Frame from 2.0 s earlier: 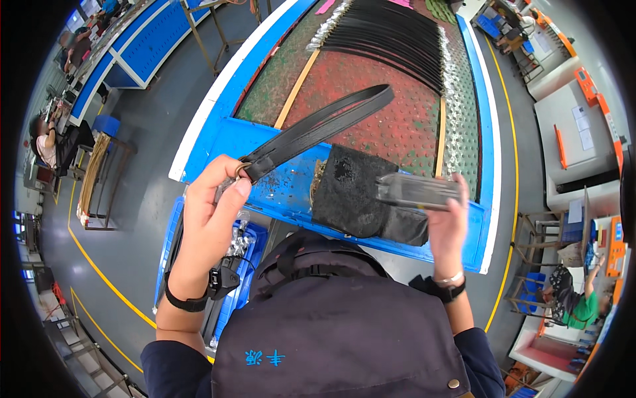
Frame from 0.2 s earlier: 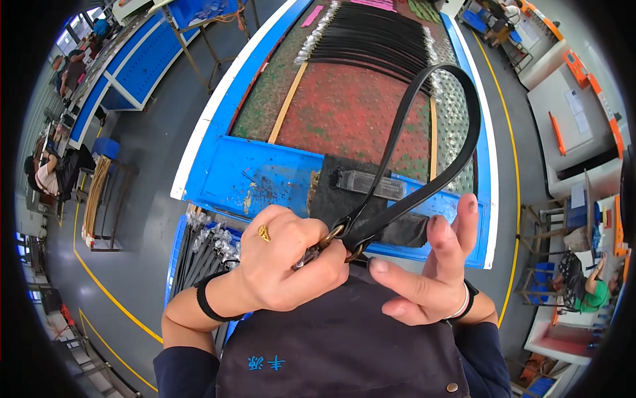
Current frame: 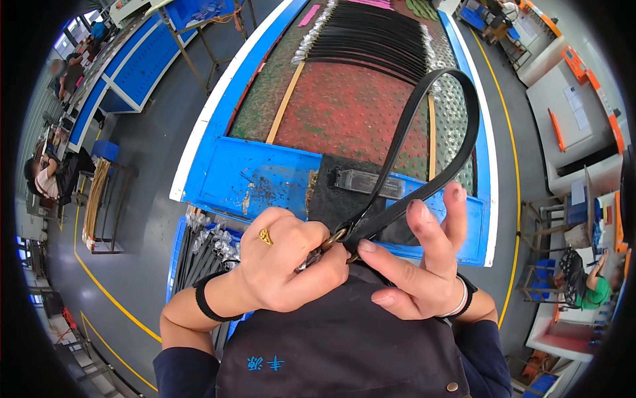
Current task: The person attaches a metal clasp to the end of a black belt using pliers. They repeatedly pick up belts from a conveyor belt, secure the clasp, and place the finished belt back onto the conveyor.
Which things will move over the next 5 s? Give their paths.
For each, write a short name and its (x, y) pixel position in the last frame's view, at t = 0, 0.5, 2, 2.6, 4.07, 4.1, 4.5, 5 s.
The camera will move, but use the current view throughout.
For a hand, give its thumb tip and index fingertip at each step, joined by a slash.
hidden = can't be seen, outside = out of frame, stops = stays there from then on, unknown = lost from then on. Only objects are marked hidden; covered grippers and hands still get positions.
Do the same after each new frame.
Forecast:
black leather strap with metal clasps: (460, 77) (402, 127) (434, 130) (448, 162) (452, 146) (455, 143) (460, 144) (475, 167)
left hand: (333, 256)/(338, 254) (302, 227)/(296, 218) (306, 264)/(310, 251) (318, 271)/(326, 260) (304, 277)/(307, 265) (303, 276)/(307, 264) (299, 265)/(304, 261) (300, 267)/(304, 262)
right hand: (370, 297)/(359, 254) (413, 234)/(412, 219) (406, 245)/(409, 231) (415, 299)/(392, 258) (471, 269)/(464, 232) (462, 261)/(456, 227) (397, 244)/(400, 228) (391, 250)/(399, 234)

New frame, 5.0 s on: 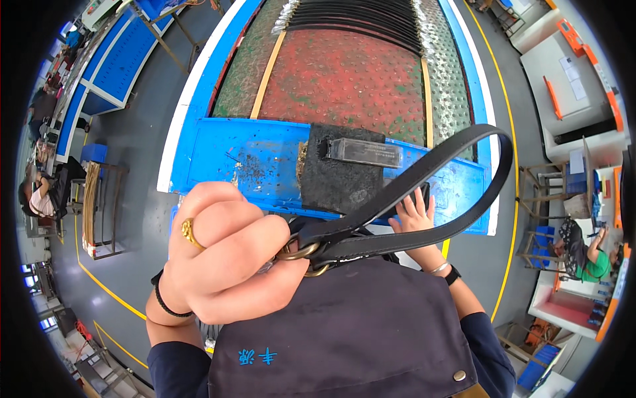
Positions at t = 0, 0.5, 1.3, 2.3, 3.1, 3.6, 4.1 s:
black leather strap with metal clasps: (497, 132) (360, 63) outside (356, 50) (357, 26) stops
left hand: (291, 259)/(293, 256) (279, 212)/(272, 197) (292, 128)/(282, 112) (252, 64)/(258, 50) (281, 36)/(278, 35) stops
right hand: (392, 221)/(400, 204) (392, 220)/(400, 209) (305, 143)/(300, 136) (454, 112)/(457, 116) (428, 69)/(429, 70) (428, 65)/(429, 63) (428, 64)/(428, 62)

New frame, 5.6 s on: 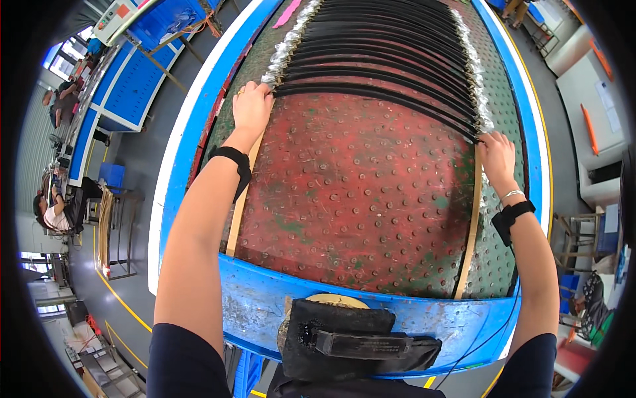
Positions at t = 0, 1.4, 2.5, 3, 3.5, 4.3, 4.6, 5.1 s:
black leather strap with metal clasps: hidden hidden hidden hidden hidden hidden (186, 310) (110, 373)
left hand: (270, 97)/(267, 95) (171, 274)/(161, 259) (201, 322)/(202, 320) (192, 323)/(185, 317) (188, 310)/(188, 308) (192, 306)/(190, 303) (187, 306)/(183, 303) (111, 372)/(107, 368)
right hand: (483, 144)/(482, 141) (460, 328)/(467, 328) outside outside outside outside outside outside

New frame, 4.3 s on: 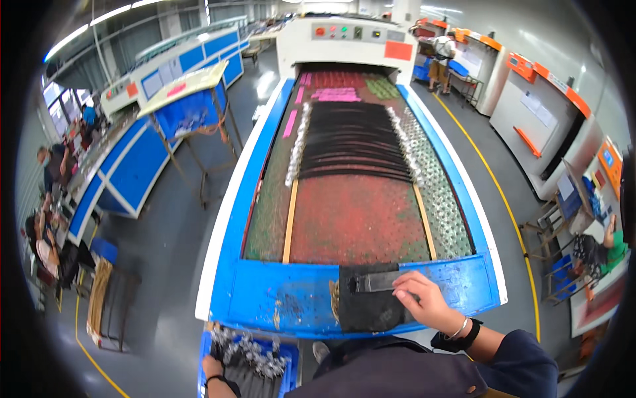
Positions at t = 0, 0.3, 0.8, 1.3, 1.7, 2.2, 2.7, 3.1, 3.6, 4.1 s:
black leather strap with metal clasps: hidden (209, 364) (139, 381) (336, 347) (385, 338) (421, 315) (451, 303) (462, 302) (466, 304) (448, 296)
left hand: (214, 361)/(211, 360) (210, 360)/(205, 358) (143, 379)/(136, 376) (352, 342)/(349, 337) (381, 344)/(379, 344) (312, 363)/(308, 356) (383, 342)/(378, 337) (371, 346)/(363, 339) (371, 361)/(365, 355) (310, 360)/(317, 355)
right hand: (399, 295)/(398, 292) (408, 289)/(407, 287) (408, 281)/(405, 282) (406, 311)/(395, 309) (445, 283)/(427, 283) (490, 235)/(481, 228) (406, 338)/(402, 322) (409, 337)/(413, 330) (415, 342)/(416, 335) (429, 257)/(427, 245)

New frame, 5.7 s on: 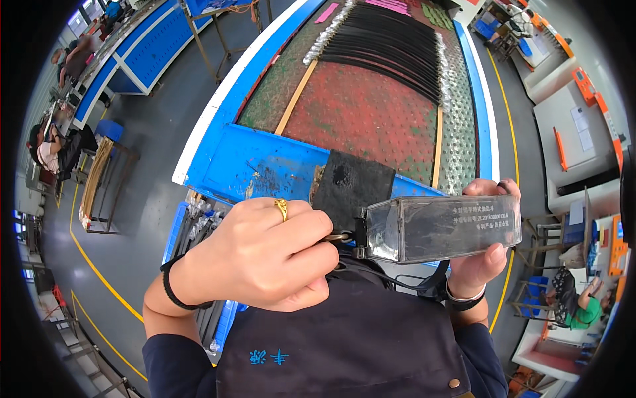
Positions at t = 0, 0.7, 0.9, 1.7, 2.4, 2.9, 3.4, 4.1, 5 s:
black leather strap with metal clasps: (425, 284) (423, 285) (428, 281) (430, 276) (452, 241) (440, 120) (457, 106) (478, 105) (510, 139)
clear plastic edge-paint applicator box: (440, 229) (434, 234) (445, 235) (448, 234) (477, 230) (402, 170) (373, 177) stops
left hand: (298, 262)/(305, 258) (294, 272)/(301, 265) (292, 267)/(299, 259) (324, 269)/(305, 261) (319, 270)/(294, 261) (240, 239)/(242, 223) (281, 209)/(282, 196) (302, 189)/(303, 172) (333, 222)/(347, 210)
right hand: (497, 250)/(498, 171) (494, 253)/(497, 173) (501, 256)/(511, 181) (509, 246)/(506, 170) (535, 232)/(516, 174) (425, 180)/(435, 162) (397, 202)/(411, 187) (395, 240)/(402, 237) (373, 263)/(382, 214)

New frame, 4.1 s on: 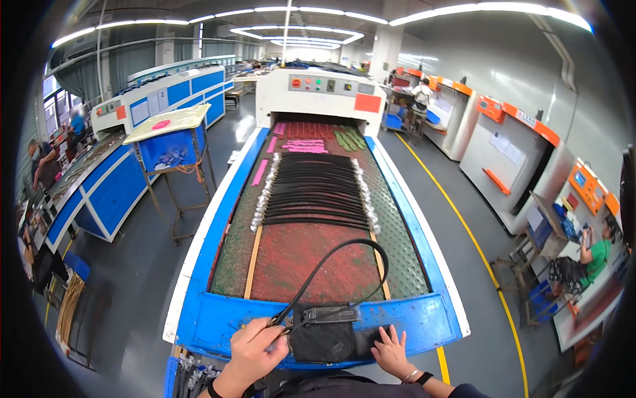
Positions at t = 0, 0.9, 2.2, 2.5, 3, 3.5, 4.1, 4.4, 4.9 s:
black leather strap with metal clasps: (378, 247) (394, 268) (362, 335) (377, 351) (395, 366) (389, 349) (395, 360) stops
left hand: (282, 338)/(280, 329) (307, 352)/(313, 343) (265, 356)/(273, 351) (275, 364)/(285, 358) (288, 372)/(300, 366) (282, 371)/(294, 363) (296, 371)/(310, 366) stops
right hand: (370, 350)/(375, 346) (342, 367)/(332, 339) (380, 343)/(379, 334) (392, 326)/(388, 321) (367, 380)/(345, 358) (383, 335)/(379, 325) (383, 369)/(360, 350) (376, 377)/(352, 356) (376, 379)/(354, 356)

